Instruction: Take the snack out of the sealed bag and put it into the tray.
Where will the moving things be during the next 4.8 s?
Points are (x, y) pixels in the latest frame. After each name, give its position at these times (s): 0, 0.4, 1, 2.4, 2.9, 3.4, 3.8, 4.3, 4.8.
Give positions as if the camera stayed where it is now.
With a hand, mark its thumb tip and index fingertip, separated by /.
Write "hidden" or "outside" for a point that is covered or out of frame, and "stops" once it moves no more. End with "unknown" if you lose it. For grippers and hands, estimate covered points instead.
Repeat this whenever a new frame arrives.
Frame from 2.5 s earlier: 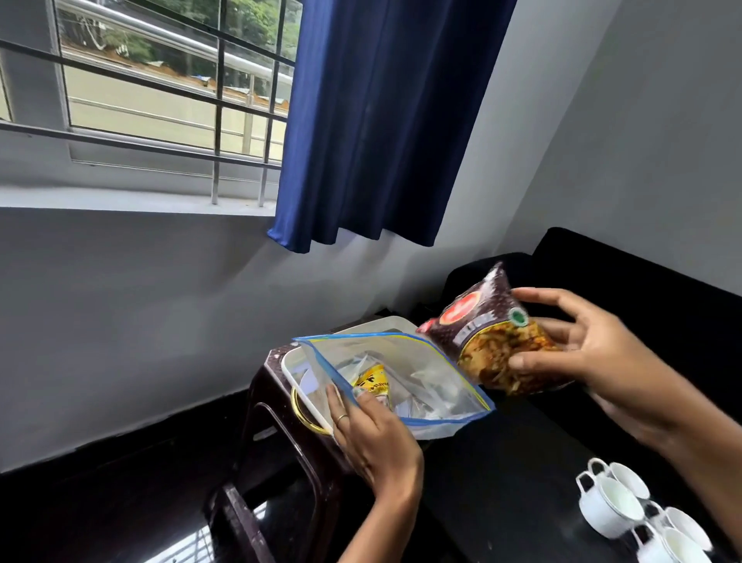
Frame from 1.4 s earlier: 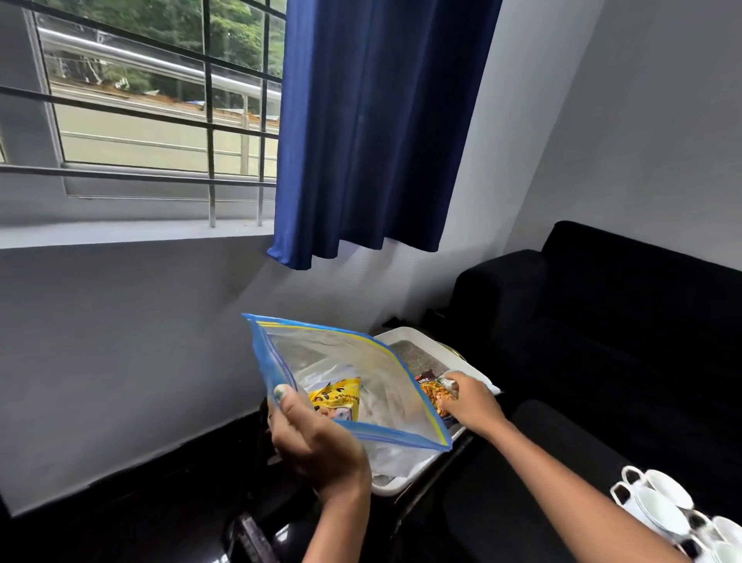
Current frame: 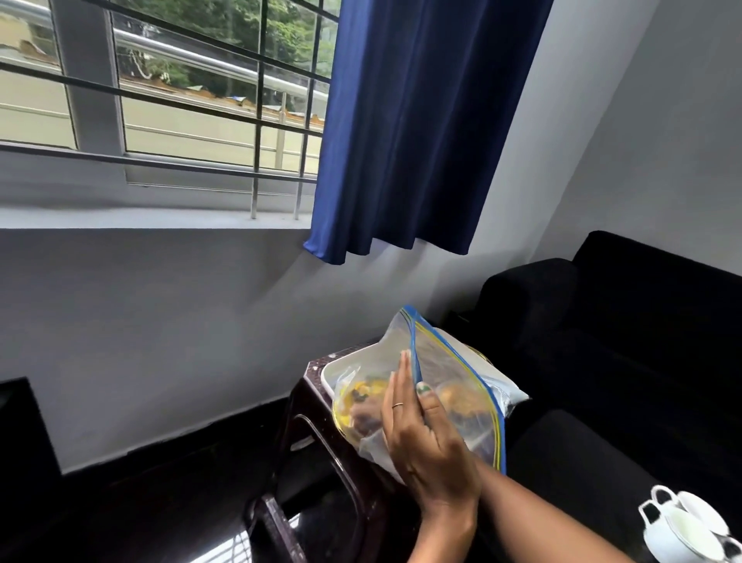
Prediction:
clear zip bag with blue seal: hidden (420, 391) (425, 378) (354, 366) (438, 339) (526, 311) (584, 370) (553, 390) (507, 383)
yellow Zoff soya chunks packet: hidden (378, 370) (466, 399) (406, 423) stops

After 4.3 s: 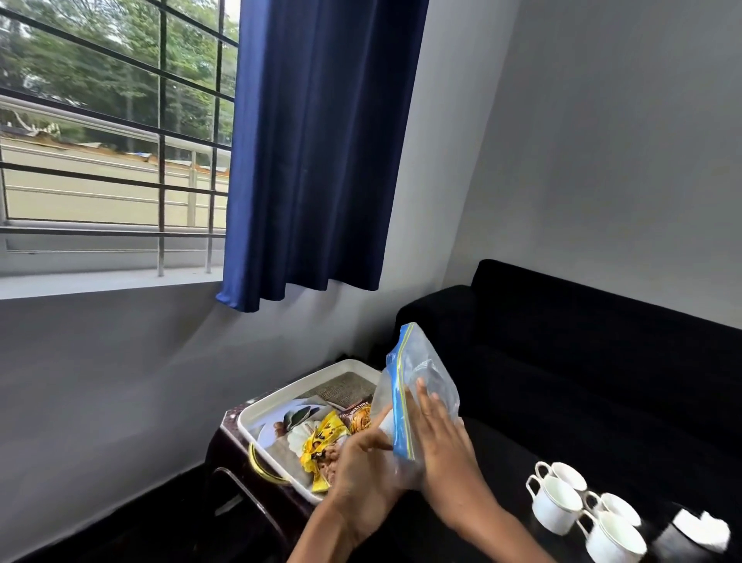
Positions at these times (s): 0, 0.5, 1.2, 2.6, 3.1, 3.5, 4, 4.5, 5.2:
clear zip bag with blue seal: (415, 389) (388, 392) (445, 449) outside outside hidden hidden hidden hidden
left hand: (402, 443)/(426, 416) (384, 440)/(382, 397) (419, 484)/(451, 480) outside/(677, 534) outside unknown
right hand: (406, 446)/(423, 380) (431, 453)/(395, 418) (417, 485)/(433, 409) outside/(711, 515) outside unknown

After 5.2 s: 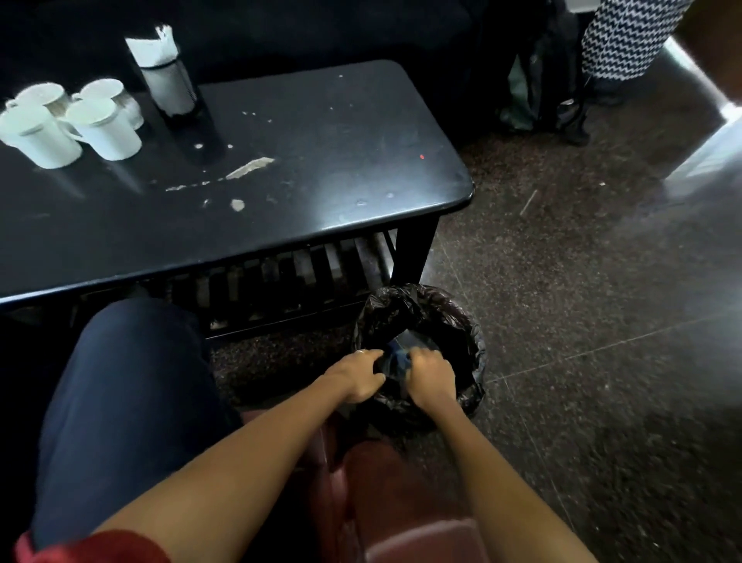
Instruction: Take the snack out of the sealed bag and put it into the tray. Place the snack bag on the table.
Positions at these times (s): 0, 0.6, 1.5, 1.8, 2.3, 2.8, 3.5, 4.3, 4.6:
clear zip bag with blue seal: (402, 356) (379, 373) hidden hidden hidden hidden hidden hidden hidden
left hand: (384, 374)/(380, 344) (304, 307)/(305, 252) outside outside outside outside outside outside outside
right hand: (413, 365)/(413, 353) (346, 288)/(326, 247) outside outside outside outside outside outside outside

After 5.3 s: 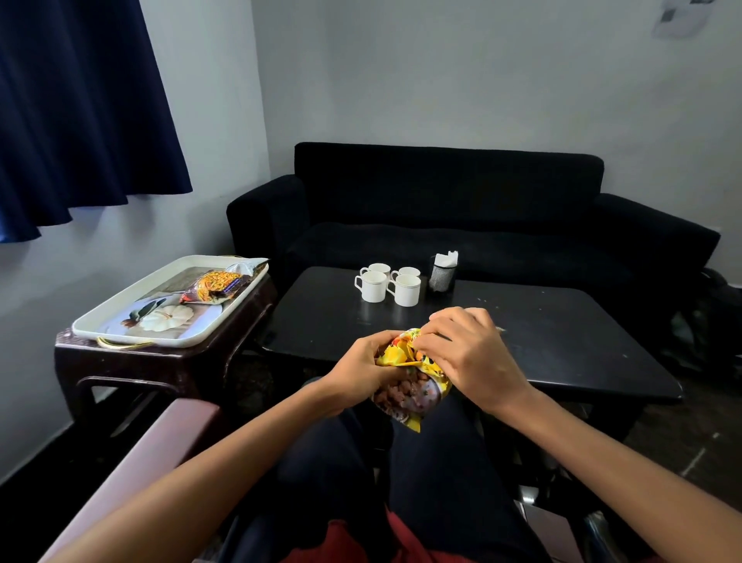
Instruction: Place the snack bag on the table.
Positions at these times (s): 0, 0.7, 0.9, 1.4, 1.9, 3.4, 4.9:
yellow Zoff soya chunks packet: (412, 381) (416, 387) (410, 400) (406, 388) (409, 379) (440, 347) (421, 288)
left hand: (413, 367)/(420, 335) (424, 348)/(417, 322) (421, 342)/(414, 339) (409, 324)/(410, 323) (431, 349)/(424, 330) (388, 312)/(393, 322) (400, 340)/(404, 337)
right hand: (428, 350)/(420, 347) (440, 322)/(435, 328) (427, 336)/(422, 341) (429, 325)/(426, 327) (431, 322)/(430, 326) (475, 286)/(470, 300) (478, 290)/(474, 294)

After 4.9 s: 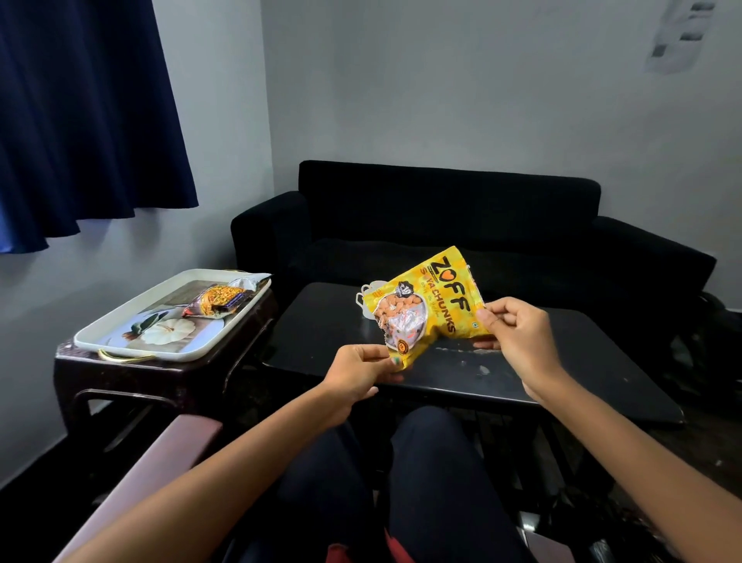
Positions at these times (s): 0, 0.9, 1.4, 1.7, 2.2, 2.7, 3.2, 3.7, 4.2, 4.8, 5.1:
yellow Zoff soya chunks packet: (424, 308) (478, 375) (435, 345) (402, 319) (407, 346) (403, 343) (409, 351) (394, 354) (371, 347) (360, 337) (353, 331)
left hand: (403, 360)/(407, 356) (426, 429)/(452, 401) (431, 342)/(430, 335) (399, 319)/(404, 317) (391, 305)/(395, 308) (374, 291)/(383, 305) (342, 332)/(370, 346) (376, 364)/(383, 359) (352, 361)/(351, 348) (357, 357)/(357, 333) (348, 349)/(351, 326)
right hand: (481, 311)/(476, 315) (453, 292)/(441, 306) (435, 307)/(428, 274) (452, 300)/(449, 297) (441, 319)/(442, 314) (446, 306)/(445, 312) (448, 348)/(447, 352) (421, 377)/(424, 368) (385, 370)/(388, 361) (366, 364)/(371, 343) (354, 358)/(362, 337)

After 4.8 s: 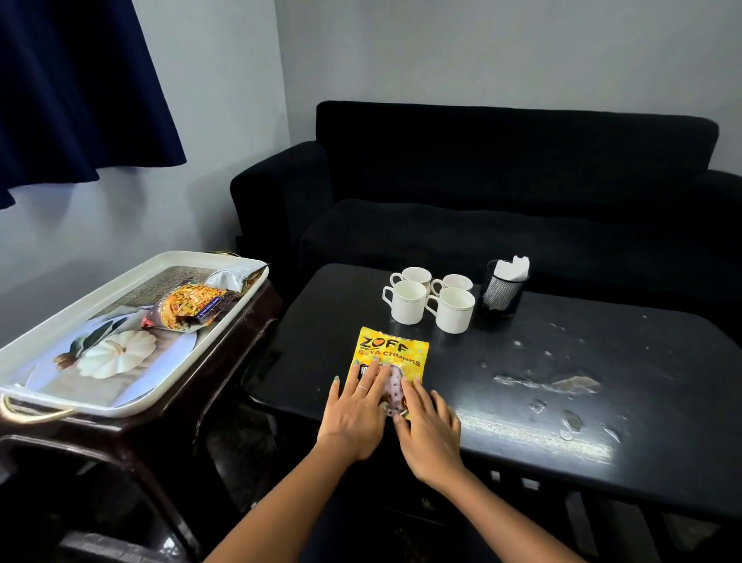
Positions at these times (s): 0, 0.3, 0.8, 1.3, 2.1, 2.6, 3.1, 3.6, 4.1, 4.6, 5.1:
maroon Mixture snack packet: (190, 305) (190, 305) (190, 305) (190, 305) (184, 305) (178, 307) (300, 280) (468, 418) outside outside outside
yellow Zoff soya chunks packet: (388, 367) (378, 354) (377, 346) (370, 348) stops
left hand: (383, 397)/(384, 358) (371, 380)/(375, 344) (372, 370)/(371, 332) (304, 364)/(302, 329) (221, 368)/(181, 347) (232, 365)/(182, 350) (287, 310)/(308, 324) (447, 427)/(451, 433) outside outside outside
right hand: (396, 408)/(404, 372) (379, 394)/(391, 360) (382, 391)/(398, 353) (381, 404)/(366, 400) (192, 315)/(207, 277) (187, 310)/(187, 280) (309, 296)/(320, 262) (478, 508)/(510, 433) outside outside/(563, 543) outside/(569, 556)

